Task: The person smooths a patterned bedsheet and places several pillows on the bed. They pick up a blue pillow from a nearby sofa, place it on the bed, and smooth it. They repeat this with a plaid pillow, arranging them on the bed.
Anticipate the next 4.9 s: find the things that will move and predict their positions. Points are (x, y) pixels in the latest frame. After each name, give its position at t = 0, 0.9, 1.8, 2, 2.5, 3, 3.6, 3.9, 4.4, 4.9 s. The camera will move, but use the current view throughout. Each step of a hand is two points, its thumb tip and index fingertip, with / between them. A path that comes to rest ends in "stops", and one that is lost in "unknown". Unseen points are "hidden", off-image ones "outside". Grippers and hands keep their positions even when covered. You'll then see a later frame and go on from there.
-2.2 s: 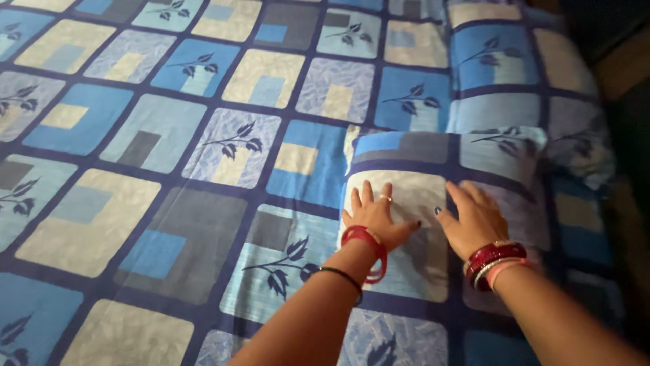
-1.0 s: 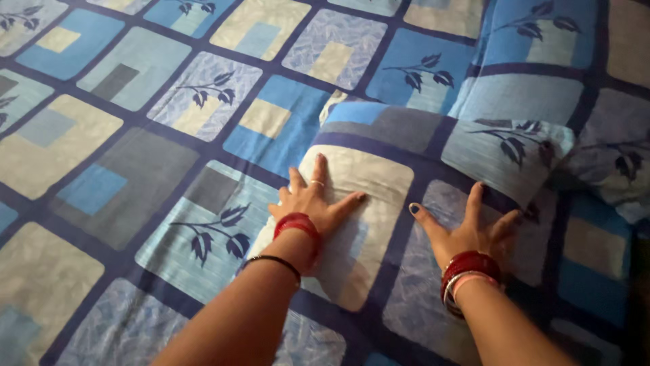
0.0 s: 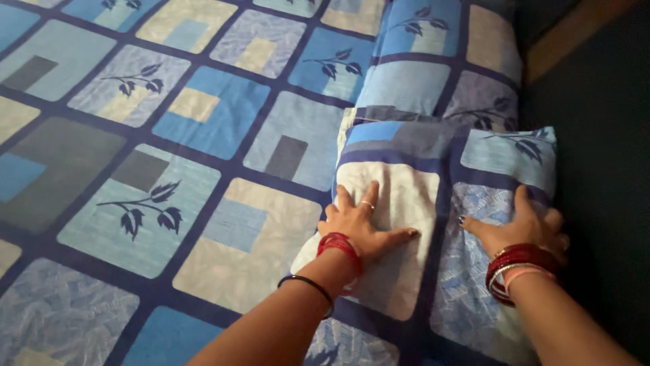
blue checked pillow with leaf print: (432, 269) (449, 245) (440, 223) (447, 213) stops
left hand: (415, 237)/(372, 182) (428, 185)/(407, 151) (416, 153)/(392, 146) (410, 146)/(385, 144) (400, 163)/(380, 141) (417, 202)/(396, 168) (405, 274)/(386, 225) (422, 280)/(387, 225) (408, 274)/(394, 224) (399, 244)/(372, 175)
right hand: (463, 224)/(526, 189) (447, 180)/(475, 152) (463, 178)/(482, 166) (452, 177)/(465, 152) (436, 184)/(454, 162) (435, 210)/(455, 181) (439, 257)/(480, 231) (428, 277)/(442, 233) (435, 270)/(454, 222) (435, 235)/(457, 170)

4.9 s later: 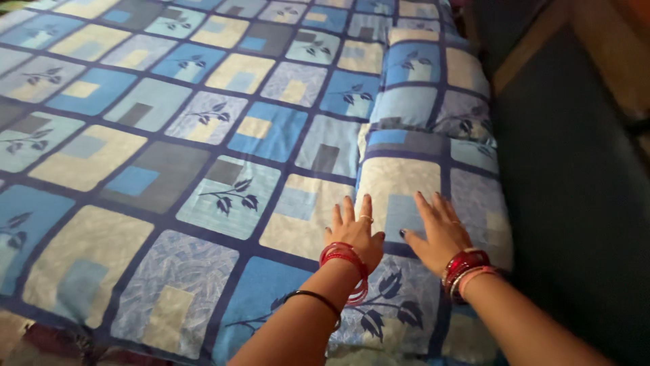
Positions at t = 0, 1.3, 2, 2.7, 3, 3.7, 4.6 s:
left hand: (380, 236)/(365, 194) (301, 178)/(289, 141) (250, 152)/(235, 117) (194, 150)/(185, 107) (162, 145)/(145, 98) (90, 138)/(52, 92) outside
right hand: (406, 234)/(421, 192) (329, 175)/(338, 137) (278, 161)/(287, 123) (235, 150)/(234, 104) (198, 134)/(200, 90) (115, 134)/(116, 89) (13, 151)/outside

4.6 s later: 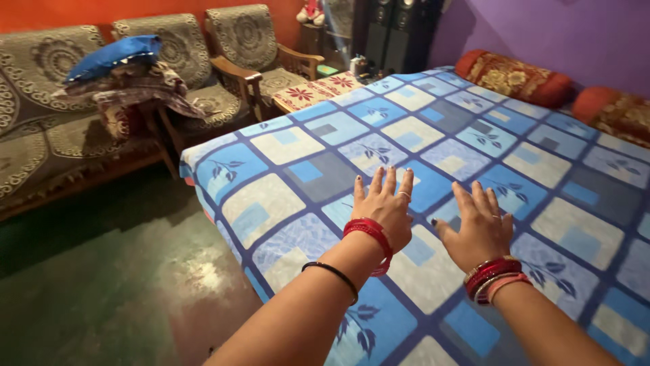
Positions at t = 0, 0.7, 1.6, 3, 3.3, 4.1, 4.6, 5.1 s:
left hand: (406, 217)/(407, 167) (350, 183)/(337, 143) (206, 177)/(202, 138) (77, 126)/(53, 109) (69, 119)/(46, 106) (35, 96)/(18, 81) (26, 68)/(10, 56) (40, 65)/(35, 57)
right hand: (439, 225)/(457, 186) (373, 191)/(381, 154) (229, 174)/(228, 140) (104, 128)/(108, 102) (90, 122)/(103, 101) (66, 106)/(68, 84) (52, 78)/(51, 60) (55, 72)/(61, 59)

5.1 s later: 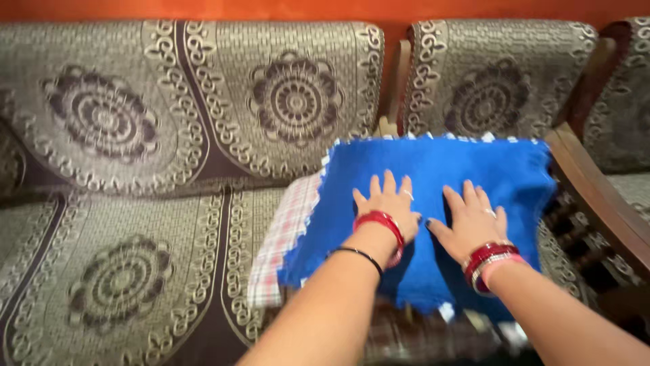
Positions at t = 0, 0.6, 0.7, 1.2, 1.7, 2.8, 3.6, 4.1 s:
solid blue pillow with zigzag trim: (427, 224) (427, 224) (427, 224) (436, 231) (476, 260) hidden hidden hidden
left hand: (418, 218)/(404, 178) (416, 179)/(411, 159) (416, 179)/(412, 158) (407, 187)/(414, 154) (459, 217)/(469, 191) unknown
right hand: (430, 225)/(448, 188) (429, 183)/(440, 161) (425, 179)/(442, 156) (413, 189)/(439, 159) (460, 211)/(482, 174) unknown

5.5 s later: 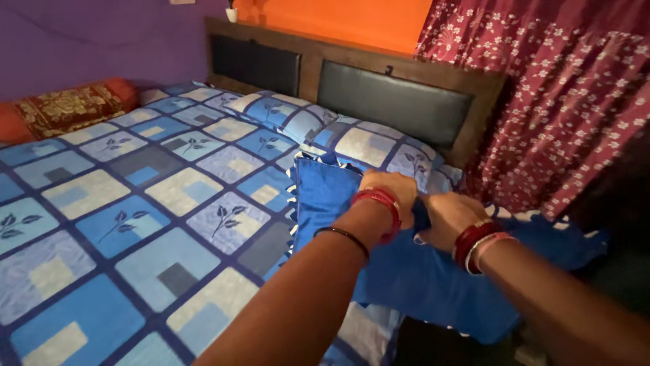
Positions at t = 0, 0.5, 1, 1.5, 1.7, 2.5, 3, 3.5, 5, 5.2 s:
solid blue pillow with zigzag trim: (432, 254) (448, 163) (462, 112) (445, 78) (438, 76) (442, 58) (439, 82) (438, 102) (394, 119) (389, 120)
left hand: (400, 216)/(402, 199) (412, 154)/(413, 142) (416, 118)/(418, 108) (407, 89)/(413, 82) (404, 92)/(409, 79) (399, 68)/(398, 50) (402, 101)/(395, 82) (404, 129)/(380, 111) (369, 148)/(342, 129) (367, 152)/(341, 141)
right hand: (421, 239)/(418, 209) (420, 176)/(427, 153) (426, 132)/(427, 118) (421, 105)/(421, 92) (415, 102)/(419, 91) (402, 77)/(395, 67) (398, 100)/(395, 89) (397, 138)/(392, 122) (382, 155)/(376, 140) (378, 155)/(372, 140)

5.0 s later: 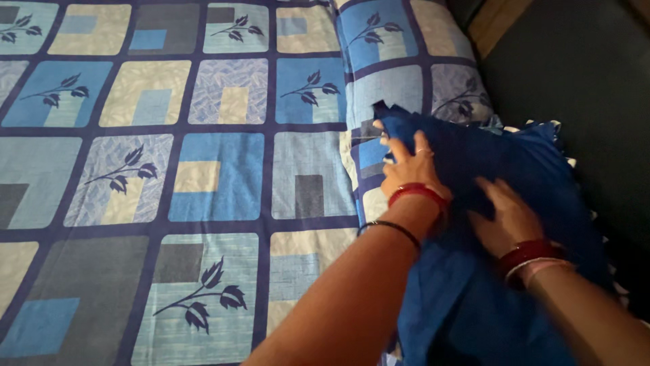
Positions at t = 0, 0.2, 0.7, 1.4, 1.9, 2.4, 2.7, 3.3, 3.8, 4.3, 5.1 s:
solid blue pillow with zigzag trim: (493, 249) (488, 236) (462, 227) (462, 217) (473, 240) (476, 234) stops
left hand: (444, 199)/(418, 133) (440, 197)/(409, 151) (439, 182)/(424, 155) (438, 186)/(422, 150) (441, 214)/(416, 178) (444, 237)/(417, 203) (459, 260)/(438, 221) (438, 269)/(416, 226) (451, 304)/(431, 232) (450, 308)/(448, 242) (434, 217)/(415, 186)
right hand: (471, 214)/(482, 178) (466, 204)/(476, 170) (448, 195)/(457, 164) (448, 177)/(468, 150) (446, 201)/(467, 169) (495, 234)/(521, 211) (463, 270)/(461, 231) (452, 277)/(455, 237) (453, 317)/(442, 242) (489, 296)/(459, 238) (459, 214)/(468, 184)

